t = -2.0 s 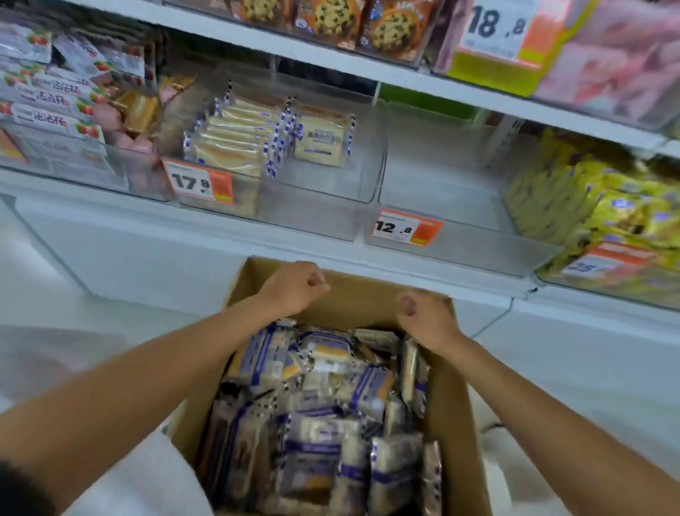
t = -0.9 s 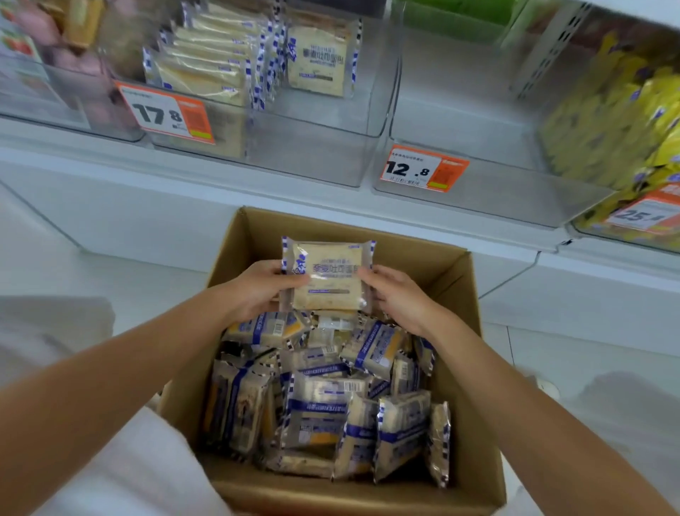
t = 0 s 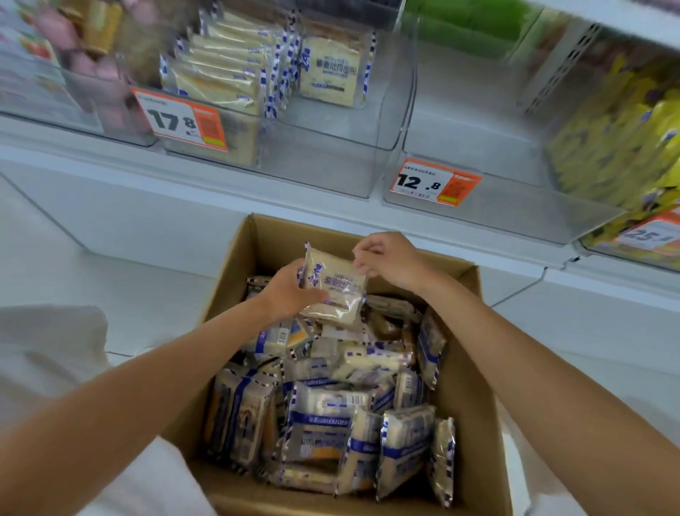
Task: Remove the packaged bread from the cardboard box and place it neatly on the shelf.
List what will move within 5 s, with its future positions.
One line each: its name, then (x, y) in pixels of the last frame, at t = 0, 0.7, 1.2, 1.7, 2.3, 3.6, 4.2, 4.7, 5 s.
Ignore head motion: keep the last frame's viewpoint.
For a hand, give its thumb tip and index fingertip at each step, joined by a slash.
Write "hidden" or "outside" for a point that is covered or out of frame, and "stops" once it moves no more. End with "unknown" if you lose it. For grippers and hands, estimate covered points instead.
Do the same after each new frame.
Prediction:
blue-trimmed bread packet: (333, 285) (304, 301) (297, 300) (293, 300) (297, 285) (329, 50) stops
blue-trimmed bread packet: (374, 360) (358, 365) (350, 358) (336, 355) (337, 306) (330, 84) (322, 86) (328, 88) (328, 88)
left hand: (330, 298)/(323, 281) (299, 314)/(295, 295) (290, 313)/(286, 293) (288, 310)/(288, 294) (312, 277)/(312, 287) (269, 85)/(263, 50) (271, 86)/(262, 53) (297, 228)/(293, 225) (289, 304)/(288, 294)
right hand: (357, 257)/(351, 260) (379, 379)/(359, 345) (379, 363)/(348, 332) (346, 349)/(336, 338) (341, 287)/(342, 292) (329, 83)/(336, 38) (313, 81)/(339, 23) (356, 237)/(341, 226) (346, 331)/(341, 318)

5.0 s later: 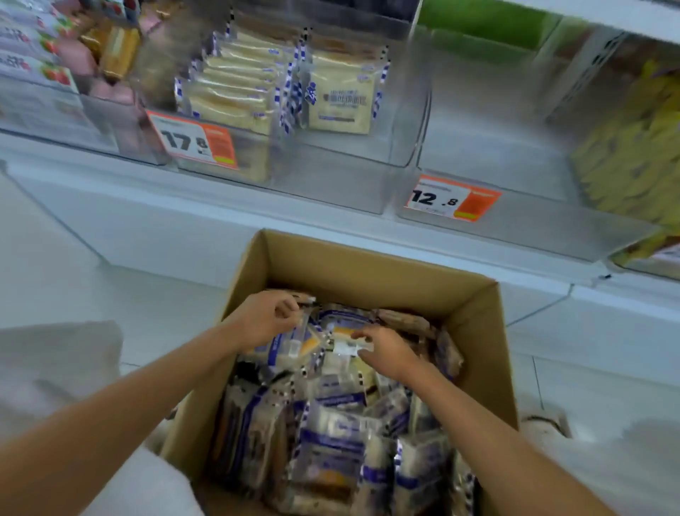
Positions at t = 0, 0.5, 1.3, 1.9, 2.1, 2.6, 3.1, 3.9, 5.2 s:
blue-trimmed bread packet: (285, 347) (308, 351) (305, 320) (295, 305) (302, 296) (312, 297) (325, 280) (323, 97) (325, 84)
blue-trimmed bread packet: (336, 392) (336, 392) (333, 390) (335, 309) (343, 310) (368, 291) (360, 236) (331, 59) (324, 122)
left hand: (300, 323)/(299, 313) (328, 337)/(325, 328) (286, 295)/(295, 303) (316, 297)/(321, 297) (325, 304)/(330, 297) (310, 255)/(334, 282) (340, 244)/(333, 226) (318, 86)/(310, 54) (309, 109)/(307, 57)
right hand: (358, 350)/(353, 336) (371, 339)/(370, 325) (348, 402)/(353, 399) (355, 330)/(351, 296) (356, 315)/(358, 308) (380, 290)/(385, 266) (381, 233)/(377, 243) (356, 86)/(355, 31) (315, 118)/(339, 47)

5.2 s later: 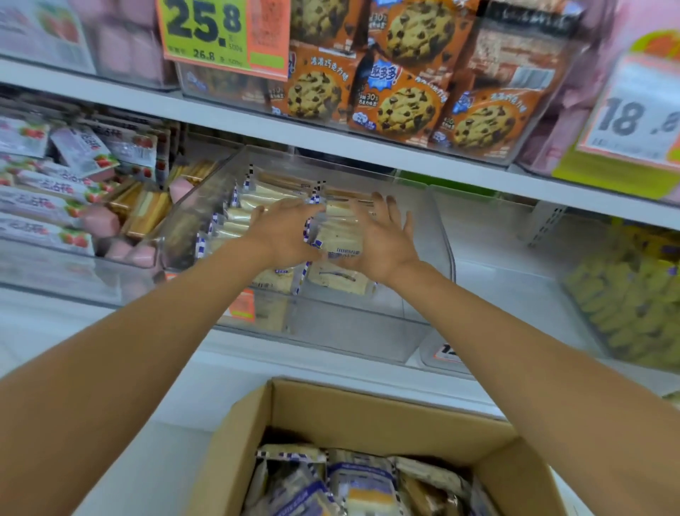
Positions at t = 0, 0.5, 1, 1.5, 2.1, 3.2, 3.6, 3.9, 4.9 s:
blue-trimmed bread packet: (342, 232) (354, 241) hidden hidden hidden hidden hidden hidden hidden
blue-trimmed bread packet: (294, 496) (294, 496) (323, 508) (311, 490) (303, 471) (342, 241) (354, 233) (356, 228) (345, 251)
blue-trimmed bread packet: (363, 479) (363, 479) (371, 494) (377, 509) (406, 508) (349, 274) (364, 280) (366, 275) (348, 281)
left hand: (326, 254)/(323, 207) (334, 486)/(327, 478) outside/(320, 514) (311, 490)/(307, 486) (302, 474)/(299, 459) (334, 277)/(304, 253) (349, 230)/(346, 227) (328, 220)/(332, 220) (328, 263)/(316, 225)
right hand: (331, 261)/(353, 200) (401, 497)/(387, 484) outside/(383, 480) (379, 493)/(381, 456) (411, 490)/(409, 505) (347, 294)/(364, 250) (362, 285)/(369, 260) (366, 271)/(383, 240) (340, 282)/(361, 221)

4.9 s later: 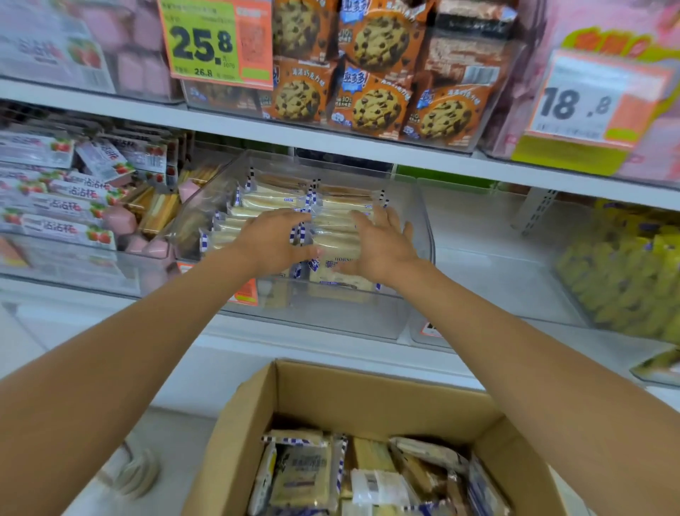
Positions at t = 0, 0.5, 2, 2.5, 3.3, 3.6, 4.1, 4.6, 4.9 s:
blue-trimmed bread packet: (303, 476) (303, 476) (319, 448) (319, 412) (263, 220) (256, 258) (242, 265) (250, 268) (250, 266)
blue-trimmed bread packet: (428, 454) (428, 454) (390, 450) (386, 425) (374, 220) (361, 226) (342, 260) (340, 268) (340, 271)
left hand: (322, 251)/(311, 219) (356, 429)/(355, 424) (333, 423)/(325, 429) (310, 370)/(349, 390) (238, 207)/(246, 194) (202, 251)/(201, 242) (239, 298)/(250, 243) (270, 268)/(279, 243) (273, 250)/(281, 229)
right hand: (334, 268)/(352, 213) (432, 456)/(422, 445) (415, 434)/(402, 424) (383, 398)/(383, 318) (384, 239)/(407, 223) (373, 247)/(394, 235) (352, 267)/(355, 233) (339, 291)/(337, 231) (348, 283)/(348, 260)

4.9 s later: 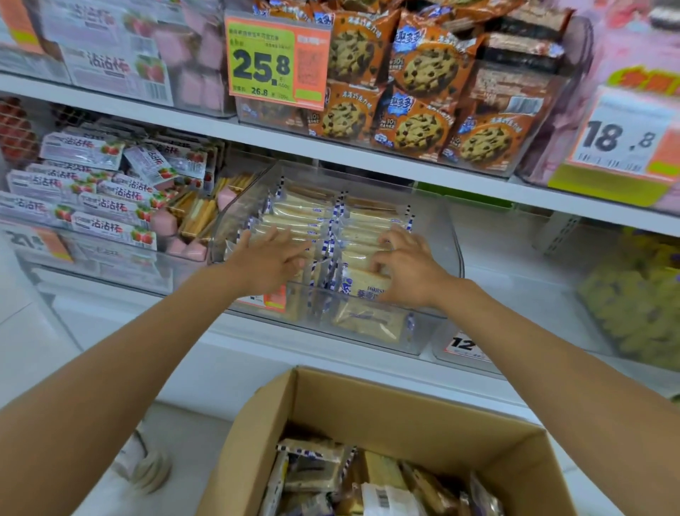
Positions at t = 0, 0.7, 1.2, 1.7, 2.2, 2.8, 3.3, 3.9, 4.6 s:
blue-trimmed bread packet: (278, 272) (277, 270) (278, 281) (281, 284) (267, 282) stops
blue-trimmed bread packet: (316, 471) (316, 471) (316, 471) (316, 471) (328, 470) (381, 460) (391, 473) (338, 463) (332, 414)
blue-trimmed bread packet: (483, 498) (483, 498) (483, 498) (483, 498) (483, 498) hidden hidden (462, 488) (380, 432)
left hand: (304, 259)/(311, 238) (265, 255)/(274, 235) (305, 257)/(308, 235) (321, 255)/(319, 241) (328, 483)/(332, 429) (373, 459)/(377, 452) (388, 475)/(386, 472) (342, 470)/(344, 457) (360, 435)/(365, 420)
right hand: (373, 295)/(374, 273) (319, 261)/(311, 271) (358, 315)/(357, 249) (359, 277)/(369, 235) (431, 503)/(421, 487) (414, 470)/(421, 442) outside/(432, 479) (478, 482)/(471, 470) (402, 434)/(411, 419)

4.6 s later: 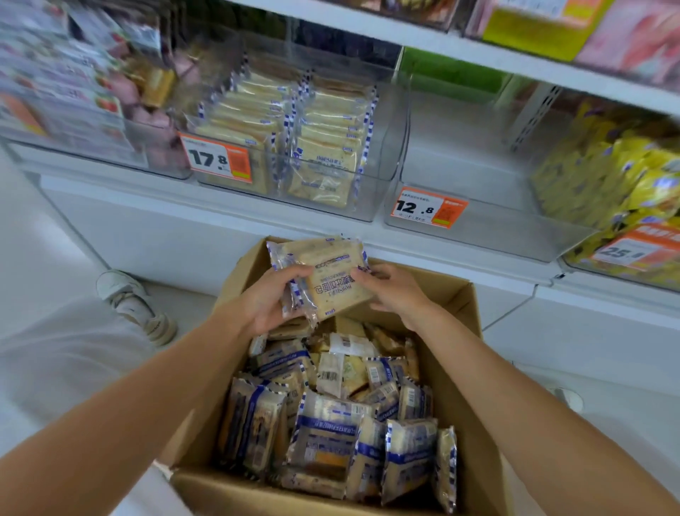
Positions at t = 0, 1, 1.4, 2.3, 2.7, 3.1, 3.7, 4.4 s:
blue-trimmed bread packet: (295, 266) (306, 118) (309, 150) (317, 155) (316, 174) stops
blue-trimmed bread packet: (335, 279) (337, 89) (327, 129) (330, 131) (324, 150) stops
blue-trimmed bread packet: (324, 431) (324, 431) (324, 431) (324, 431) (324, 431) (324, 431) (324, 431) (331, 414)
left hand: (314, 273)/(321, 268) (331, 103)/(306, 92) (326, 133)/(320, 108) (322, 140)/(317, 118) (317, 143)/(320, 127) (296, 126)/(304, 121) (325, 186)/(323, 194) (325, 392)/(320, 387)
right hand: (348, 273)/(361, 270) (330, 99)/(358, 68) (317, 146)/(329, 128) (339, 100)/(352, 137) (327, 136)/(334, 131) (333, 127)/(365, 121) (356, 177)/(355, 165) (373, 356)/(365, 354)

